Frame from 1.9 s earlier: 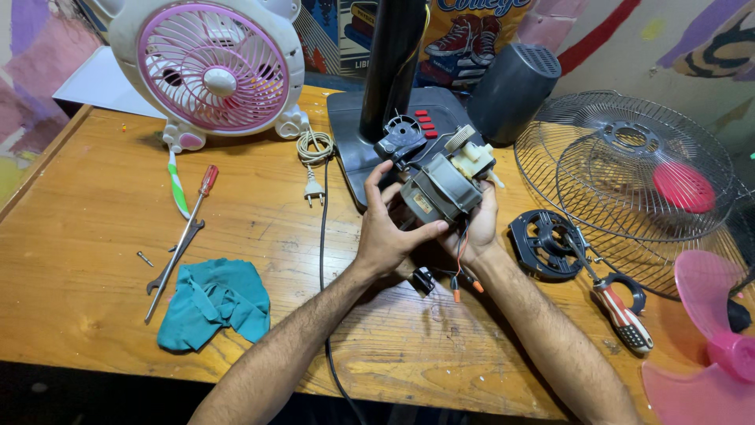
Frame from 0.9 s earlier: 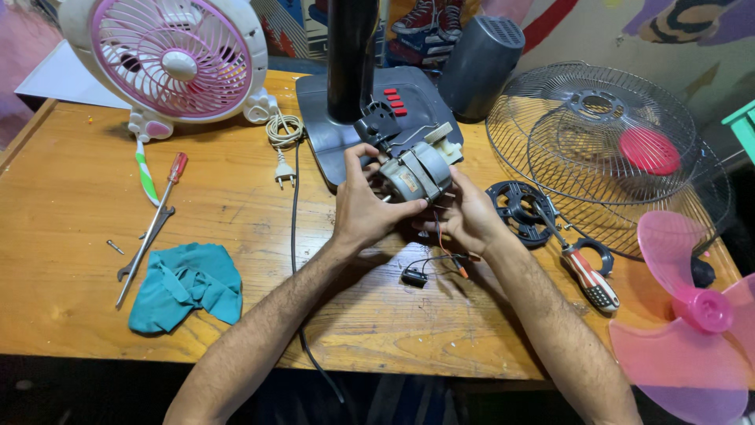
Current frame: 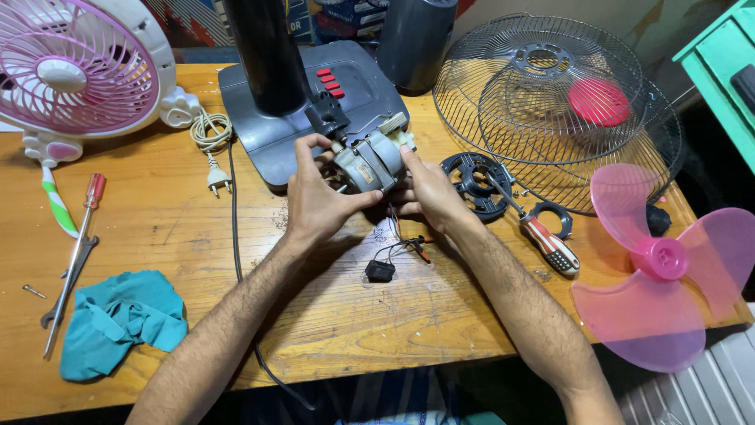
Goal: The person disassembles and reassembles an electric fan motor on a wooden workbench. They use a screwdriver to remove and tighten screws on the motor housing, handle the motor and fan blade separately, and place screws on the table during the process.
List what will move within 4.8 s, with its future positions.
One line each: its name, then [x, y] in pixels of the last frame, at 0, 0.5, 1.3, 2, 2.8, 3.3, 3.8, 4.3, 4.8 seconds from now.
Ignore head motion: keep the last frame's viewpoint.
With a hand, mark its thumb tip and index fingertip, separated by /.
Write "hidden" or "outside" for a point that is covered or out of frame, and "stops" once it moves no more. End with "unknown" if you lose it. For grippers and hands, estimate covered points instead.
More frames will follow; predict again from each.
teal cloth: [123, 321] [123, 321] [123, 321] [123, 321] [120, 240] [133, 189] [143, 203] stops
left hand: [377, 193]/[327, 143] [379, 193]/[329, 145] [367, 199]/[321, 137] [24, 245]/[19, 241] [29, 326]/[1, 313] outside [19, 299]/outside [219, 251]/[208, 238] [362, 227]/[357, 213]
right hand: [408, 147]/[387, 170] [411, 148]/[391, 175] [380, 159]/[388, 149] [152, 312]/[133, 278] [80, 229]/[69, 216] [95, 171]/[72, 157] [126, 210]/[94, 191] [317, 178]/[306, 155] [499, 196]/[501, 183]

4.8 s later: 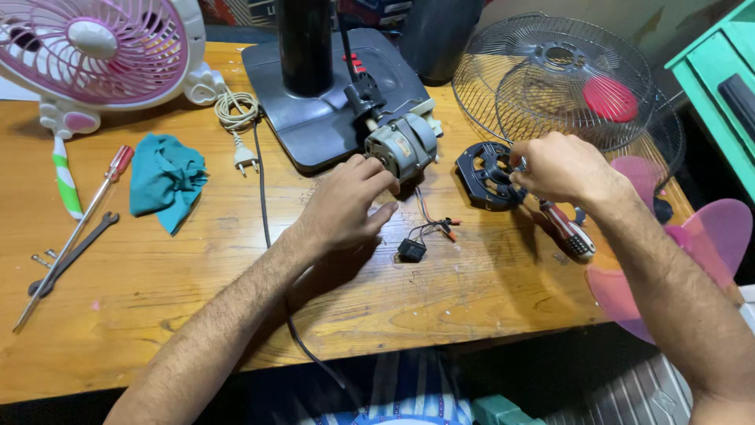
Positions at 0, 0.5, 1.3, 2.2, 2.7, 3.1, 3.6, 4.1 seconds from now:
screwdriver with stars-and-stripes handle: [558, 220] [549, 215] [476, 121] [388, 74] [378, 77] [352, 79] [339, 82] [339, 104]
left hand: [393, 210]/[388, 195] [400, 200]/[396, 188] [451, 148]/[434, 118] [391, 92]/[377, 83] [381, 96]/[367, 82] [365, 97]/[348, 82] [356, 101]/[338, 85] [354, 122]/[339, 101]
right hand: [518, 180]/[518, 169] [522, 194]/[523, 180] [493, 85]/[494, 73] [441, 24]/[422, 36] [453, 14]/[441, 21] [471, 5]/[443, 7] [404, 87]/[398, 74] [393, 104]/[384, 88]

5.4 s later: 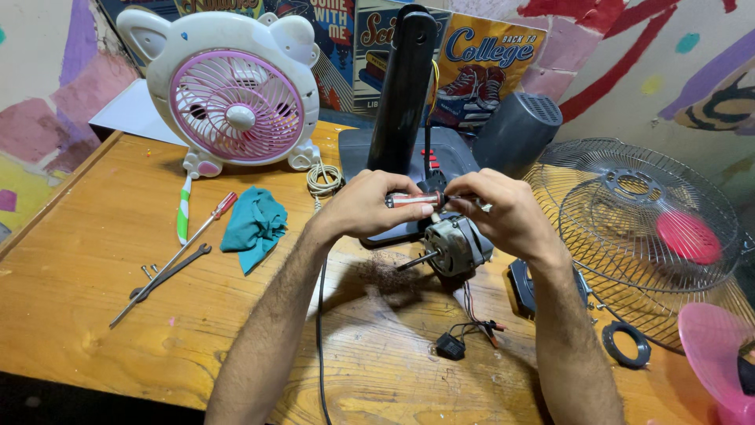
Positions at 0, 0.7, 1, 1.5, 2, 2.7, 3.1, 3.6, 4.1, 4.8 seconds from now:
screwdriver with stars-and-stripes handle: [416, 201] [379, 241] [382, 241] [386, 241] [384, 241] [385, 242] [392, 245] [395, 248] stops
left hand: [430, 212]/[423, 204] [381, 254]/[370, 241] [385, 252]/[370, 239] [389, 254]/[375, 239] [388, 254]/[374, 240] [389, 252]/[377, 245] [395, 251]/[381, 260] [400, 259]/[386, 255] [397, 259]/[380, 241] [400, 253]/[390, 268]
right hand: [448, 205]/[449, 189] [464, 212]/[457, 203] [462, 221]/[454, 209] stops

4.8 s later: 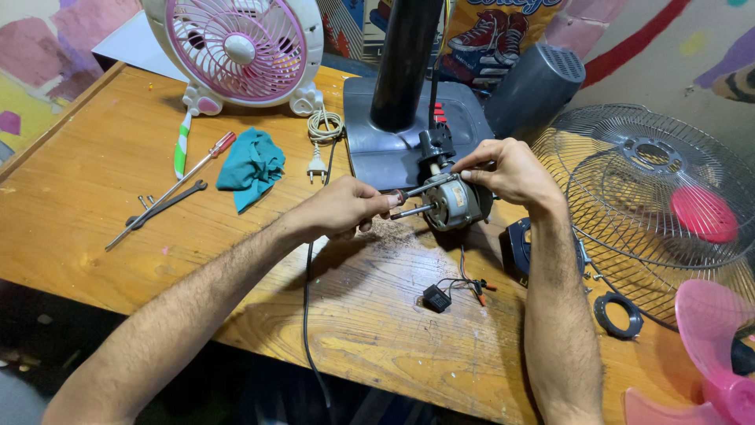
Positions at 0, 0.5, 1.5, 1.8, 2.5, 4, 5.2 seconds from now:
left hand: [395, 202]/[385, 218] [389, 215]/[372, 206] [400, 207]/[375, 203] [402, 201]/[378, 208] [391, 216]/[371, 202] [398, 217]/[377, 201] [396, 190]/[381, 203]

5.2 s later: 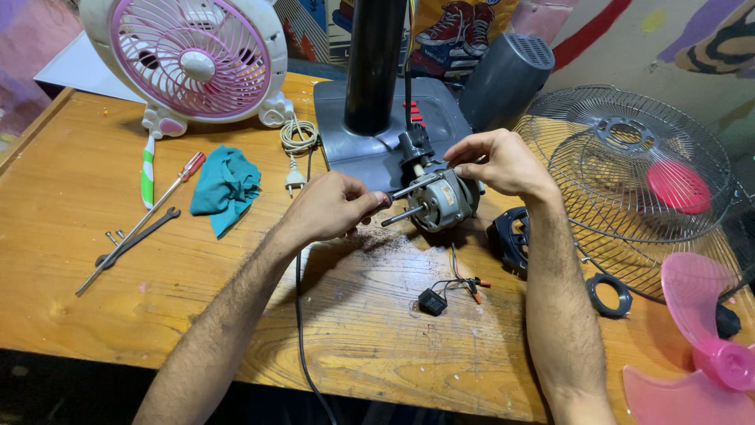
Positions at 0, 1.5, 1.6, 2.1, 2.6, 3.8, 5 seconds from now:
screwdriver with stars-and-stripes handle: [381, 201] [373, 202] [373, 202] [367, 198] stops
left hand: [384, 200]/[369, 212] [386, 209]/[368, 193] [382, 213]/[363, 193] [378, 197]/[364, 200] [376, 206]/[359, 192] [377, 202]/[360, 195] [375, 206]/[361, 199]

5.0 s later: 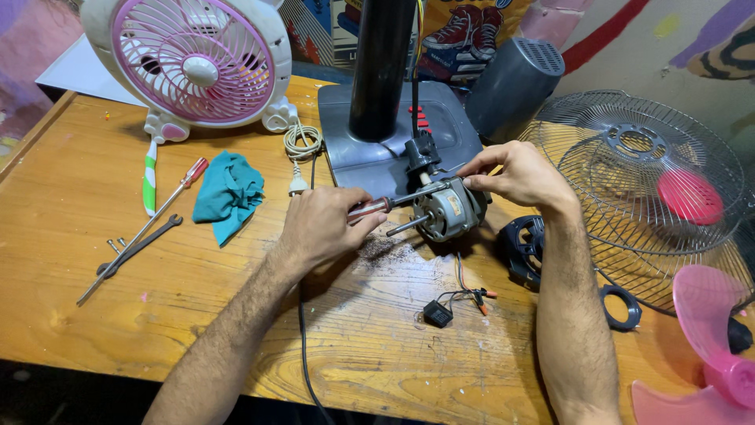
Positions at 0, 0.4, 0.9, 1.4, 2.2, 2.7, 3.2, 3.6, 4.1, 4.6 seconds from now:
grey metal fan motor: [449, 209] [449, 209] [449, 209] [449, 209] [444, 215] [439, 214] stops
screwdriver with stars-and-stripes handle: [373, 208] [375, 212] [373, 208] [371, 208] [355, 206] [366, 201] [354, 190] [331, 177] [296, 187] [306, 197]
left hand: [382, 216]/[368, 209] [379, 222]/[368, 201] [379, 213]/[365, 207] [371, 220]/[360, 202] [360, 217]/[352, 201] [371, 213]/[361, 199] [362, 202]/[350, 188] [339, 188]/[321, 178] [309, 188]/[286, 191] [320, 201]/[294, 200]
right hand: [467, 186]/[460, 173] [465, 184]/[453, 173] [467, 181]/[460, 174] [467, 183]/[458, 175] [448, 193]/[437, 182] [443, 193]/[434, 187] [432, 197]/[425, 191] [414, 183]/[411, 171] [412, 187]/[406, 173] [428, 177]/[422, 162]

